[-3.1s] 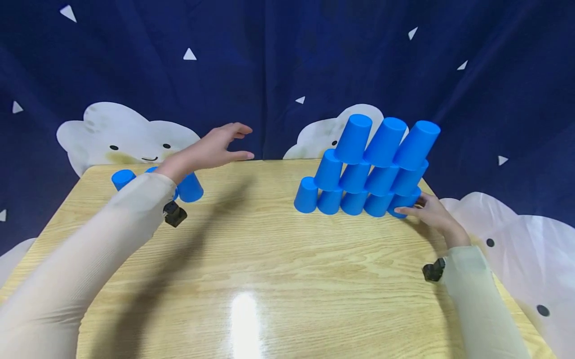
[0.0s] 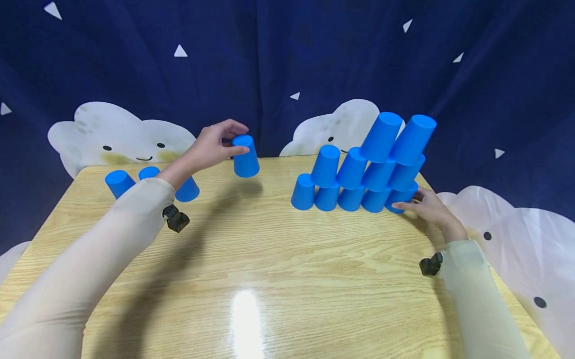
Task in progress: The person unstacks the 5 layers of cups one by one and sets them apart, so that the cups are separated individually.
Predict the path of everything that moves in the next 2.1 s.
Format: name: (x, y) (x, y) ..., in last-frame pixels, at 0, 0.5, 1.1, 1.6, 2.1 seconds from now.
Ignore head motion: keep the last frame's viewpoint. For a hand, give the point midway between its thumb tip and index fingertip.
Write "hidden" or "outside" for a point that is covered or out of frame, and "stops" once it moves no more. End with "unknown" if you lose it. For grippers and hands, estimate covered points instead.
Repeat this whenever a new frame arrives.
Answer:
blue plastic cup: (245, 157) (219, 177) (211, 181) stops
left hand: (249, 140) (225, 163) (217, 169) (216, 165) unknown

